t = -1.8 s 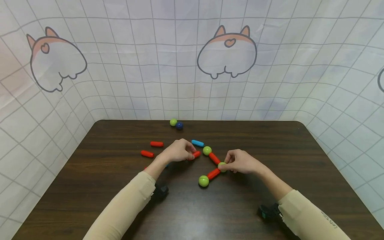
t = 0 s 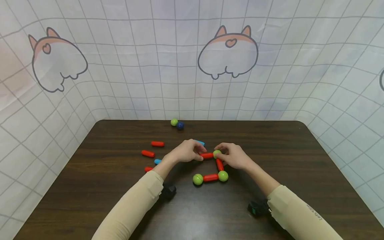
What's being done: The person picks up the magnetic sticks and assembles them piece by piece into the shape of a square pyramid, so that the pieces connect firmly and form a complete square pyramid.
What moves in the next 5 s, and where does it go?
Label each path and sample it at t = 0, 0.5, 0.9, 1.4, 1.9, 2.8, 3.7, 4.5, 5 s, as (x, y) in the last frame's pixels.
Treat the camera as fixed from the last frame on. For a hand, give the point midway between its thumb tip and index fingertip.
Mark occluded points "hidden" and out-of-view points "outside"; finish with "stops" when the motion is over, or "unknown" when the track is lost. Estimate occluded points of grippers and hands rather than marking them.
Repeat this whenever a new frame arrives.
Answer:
green magnetic ball: (174, 123) (174, 123) (174, 123) (174, 123) (174, 123) (174, 123) (174, 123) (171, 125) (168, 131)
left hand: (204, 154) (204, 154) (199, 149) (179, 144) (169, 146) (160, 139) (171, 124) (172, 127) (171, 132)

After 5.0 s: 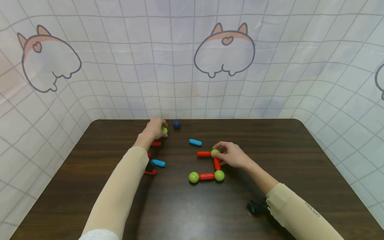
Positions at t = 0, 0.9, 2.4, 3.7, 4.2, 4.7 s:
green magnetic ball: (164, 131) (172, 145) (190, 154) stops
left hand: (168, 131) (175, 144) (191, 152) (149, 153) (149, 155) (156, 151)

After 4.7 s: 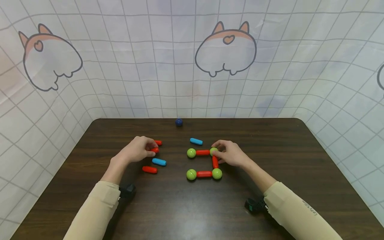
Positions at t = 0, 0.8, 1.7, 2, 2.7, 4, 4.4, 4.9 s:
red magnetic stick: (154, 151) (174, 152) (190, 164) (191, 164) (194, 163) stops
light blue magnetic stick: (159, 161) (159, 161) (159, 161) (159, 161) (159, 161) (161, 162) (164, 159) (173, 148)
left hand: (157, 150) (177, 149) (191, 159) (192, 160) (187, 154) (164, 160) (167, 158) (176, 147)

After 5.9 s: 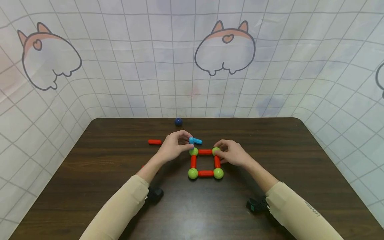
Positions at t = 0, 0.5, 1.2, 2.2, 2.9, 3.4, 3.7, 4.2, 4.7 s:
red magnetic stick: (205, 152) (205, 152) (205, 152) (215, 155) (217, 159) stops
green magnetic ball: (194, 152) (194, 152) (194, 152) (208, 147) (215, 150) stops
red magnetic stick: (193, 162) (193, 162) (193, 162) (199, 152) (204, 149) stops
light blue magnetic stick: (191, 143) (195, 143) (195, 144) (210, 139) (218, 142) stops
red magnetic stick: (147, 167) (147, 167) (147, 167) (150, 166) (159, 156) (177, 142) (184, 139) (189, 138) (190, 138)
left hand: (192, 142) (195, 142) (194, 143) (156, 164) (163, 159) (180, 144) (188, 141) (192, 139) (194, 139)
right hand: (213, 149) (213, 149) (213, 149) (220, 161) (218, 165) (217, 149) stops

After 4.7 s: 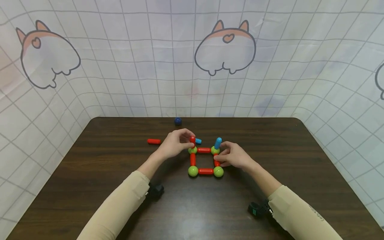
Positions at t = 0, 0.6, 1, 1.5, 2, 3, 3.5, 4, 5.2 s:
red magnetic stick: (217, 161) (218, 163) (219, 166) (219, 165) (216, 169) (212, 172) (210, 171) stops
green magnetic ball: (215, 151) (219, 152) (222, 156) (222, 156) (225, 162) (224, 170) (222, 170) stops
red magnetic stick: (204, 151) (208, 150) (211, 152) (212, 152) (218, 153) (219, 158) stops
light blue magnetic stick: (218, 143) (223, 145) (226, 149) (225, 149) (229, 156) (226, 164) (225, 165) stops
red magnetic stick: (193, 142) (197, 140) (202, 140) (203, 140) (214, 137) (218, 142) (219, 142) stops
red magnetic stick: (154, 141) (154, 141) (154, 141) (154, 141) (154, 141) (155, 141) (158, 142) (172, 138) (196, 141)
left hand: (194, 140) (179, 142) (175, 141) (173, 142) (171, 141) (156, 140) (161, 142) (175, 137) (196, 140)
right hand: (215, 150) (216, 152) (222, 155) (219, 155) (224, 155) (216, 150) stops

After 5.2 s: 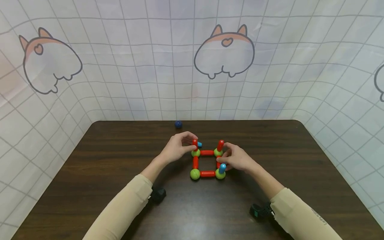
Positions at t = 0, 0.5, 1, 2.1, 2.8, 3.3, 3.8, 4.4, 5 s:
red magnetic stick: (208, 174) (204, 176) (196, 168) (193, 165) (193, 162) stops
green magnetic ball: (220, 175) (217, 179) (204, 179) (197, 179) (196, 176) (195, 174) stops
red magnetic stick: (219, 162) (219, 165) (214, 171) (210, 175) (209, 174) stops
light blue magnetic stick: (223, 169) (218, 173) (203, 173) (196, 172) (195, 170) (193, 167) stops
red magnetic stick: (221, 145) (224, 150) (226, 159) (224, 166) stops
red magnetic stick: (195, 145) (198, 144) (209, 141) (213, 144) stops
light blue magnetic stick: (199, 145) (199, 145) (199, 145) (196, 144) (191, 139) (190, 142) (191, 144) stops
left hand: (196, 143) (191, 142) (188, 142) (197, 143) (193, 138) (191, 141) (192, 143) (193, 143) (189, 158)
right hand: (217, 152) (217, 155) (225, 161) (214, 152) (215, 153) (214, 152) (215, 152) (215, 153) (222, 162)

